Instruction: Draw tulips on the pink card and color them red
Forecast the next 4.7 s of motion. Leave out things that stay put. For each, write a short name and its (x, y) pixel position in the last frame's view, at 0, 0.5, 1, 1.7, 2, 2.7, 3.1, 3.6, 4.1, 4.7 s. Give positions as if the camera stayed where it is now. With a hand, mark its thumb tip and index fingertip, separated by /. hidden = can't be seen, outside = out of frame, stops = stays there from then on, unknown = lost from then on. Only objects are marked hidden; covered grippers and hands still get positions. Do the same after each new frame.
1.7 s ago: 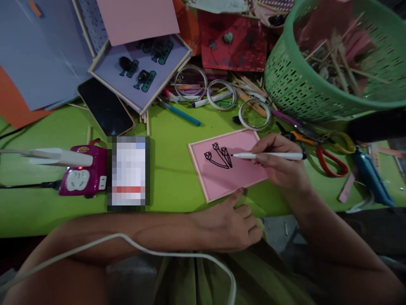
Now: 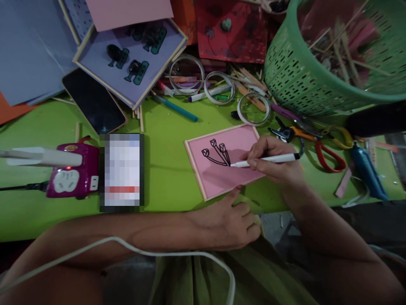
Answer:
white marker with black end: (265, 160) (265, 160) (265, 160) (264, 161) (263, 161) (258, 164) (253, 165) (244, 166) (238, 169) (237, 170)
right hand: (241, 161)/(255, 161) (242, 161)/(254, 161) (241, 161)/(254, 162) (240, 162)/(252, 162) (240, 161)/(252, 163) (237, 164)/(247, 165) (233, 166)/(243, 166) (224, 170)/(235, 169) (222, 174)/(227, 172) (222, 175)/(228, 174)

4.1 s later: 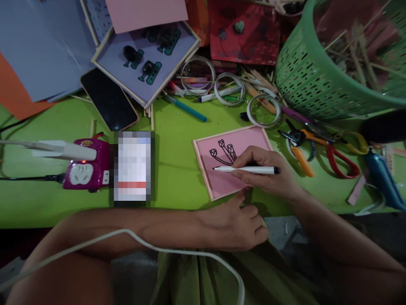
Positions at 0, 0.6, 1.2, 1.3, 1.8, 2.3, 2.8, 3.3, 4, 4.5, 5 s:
white marker with black end: (247, 169) (246, 170) (248, 171) (249, 172) (252, 172) (258, 172) (264, 170) (271, 167) (276, 163) stops
right hand: (230, 174)/(235, 172) (230, 174)/(236, 174) (232, 175)/(237, 175) (232, 174)/(238, 175) (237, 175)/(241, 177) (239, 173)/(248, 176) (244, 172)/(254, 174) (249, 167)/(262, 171) (253, 162)/(267, 167) stops

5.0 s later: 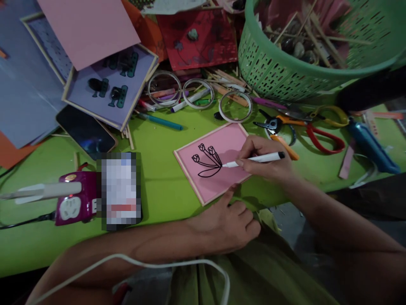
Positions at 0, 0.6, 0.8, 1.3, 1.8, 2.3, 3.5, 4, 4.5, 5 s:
white marker with black end: (253, 160) (254, 159) (254, 158) (256, 154) (260, 151) (265, 150) (265, 151) (267, 152) (265, 155) (263, 158)
right hand: (233, 162)/(246, 163) (235, 160)/(247, 162) (238, 160)/(247, 162) (240, 155)/(252, 157) (242, 150)/(254, 153) (244, 147)/(257, 152) (246, 148)/(258, 153) (247, 148)/(257, 152) (248, 151)/(257, 156) (245, 154)/(255, 160)

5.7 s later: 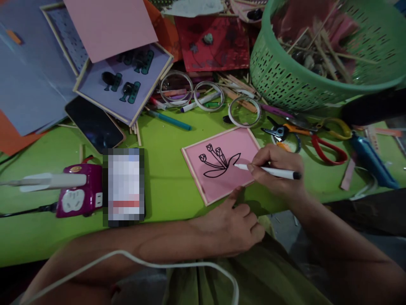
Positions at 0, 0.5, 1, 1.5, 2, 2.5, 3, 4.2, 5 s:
white marker with black end: (267, 170) (264, 174) (260, 175) (268, 164) (263, 168) (262, 165) (262, 163) stops
right hand: (249, 166)/(258, 172) (245, 170)/(255, 176) (244, 171)/(251, 177) (249, 159)/(258, 165) (245, 166)/(253, 171) (245, 163)/(253, 168) (245, 159)/(254, 164) (246, 157)/(255, 162) (246, 156)/(256, 161)

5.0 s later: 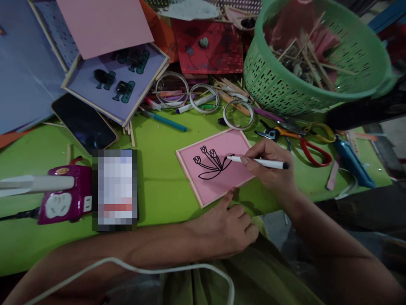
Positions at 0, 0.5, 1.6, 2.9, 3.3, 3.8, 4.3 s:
white marker with black end: (258, 162) (258, 162) (259, 161) (262, 158) (265, 158) (266, 159) (264, 164)
right hand: (240, 158)/(250, 163) (241, 158)/(250, 163) (242, 157)/(250, 162) (247, 154)/(254, 161) (250, 153)/(257, 161) (248, 155)/(258, 161) (247, 160)/(256, 166)

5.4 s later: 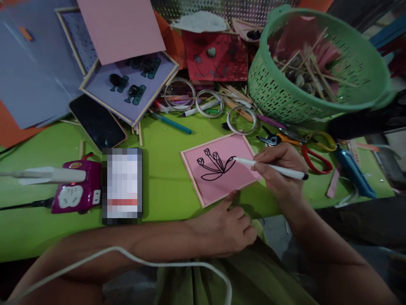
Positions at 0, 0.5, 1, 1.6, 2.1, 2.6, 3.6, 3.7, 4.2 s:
white marker with black end: (271, 167) (290, 154) (307, 155) (318, 158) (309, 157) (301, 166) (291, 170) (294, 170) (306, 160)
small black marker cap: hidden hidden hidden hidden hidden (225, 145) (246, 162) (246, 163) (238, 162)
left hand: (249, 234)/(241, 231) (257, 209)/(247, 210) (187, 155)/(184, 153) (183, 145)/(187, 149) (208, 139)/(213, 146) (228, 140)/(227, 147) (256, 161)/(243, 160) (256, 164)/(246, 162) (238, 160)/(235, 169)
right hand: (253, 165)/(261, 164) (277, 150)/(271, 145) (300, 150)/(286, 144) (315, 154)/(297, 145) (300, 153)/(289, 146) (298, 167)/(282, 158) (291, 169)/(264, 165) (295, 171)/(265, 165) (303, 155)/(288, 159)

